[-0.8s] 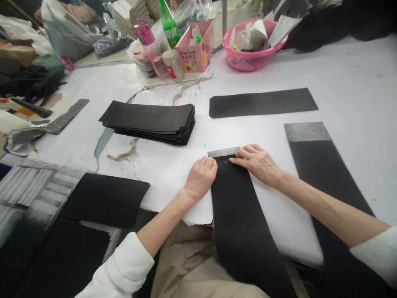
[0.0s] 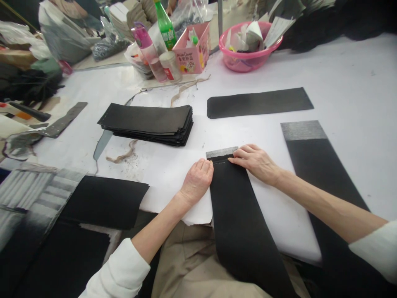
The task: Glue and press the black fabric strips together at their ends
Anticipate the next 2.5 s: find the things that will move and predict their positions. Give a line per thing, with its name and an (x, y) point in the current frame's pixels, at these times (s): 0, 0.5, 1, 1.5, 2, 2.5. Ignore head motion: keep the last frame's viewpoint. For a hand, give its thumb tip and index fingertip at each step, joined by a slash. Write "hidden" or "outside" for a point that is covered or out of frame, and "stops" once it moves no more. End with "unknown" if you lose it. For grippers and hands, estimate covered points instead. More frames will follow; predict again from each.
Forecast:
left hand: (208, 170)/(212, 162) (204, 172)/(208, 167) (225, 169)/(228, 161) (226, 170)/(232, 159) (229, 170)/(236, 159) (230, 170)/(236, 159)
right hand: (236, 161)/(228, 161) (237, 162)/(229, 161) (236, 162)/(232, 161) (243, 162)/(237, 160) (250, 159)/(240, 160) (248, 161)/(237, 158)

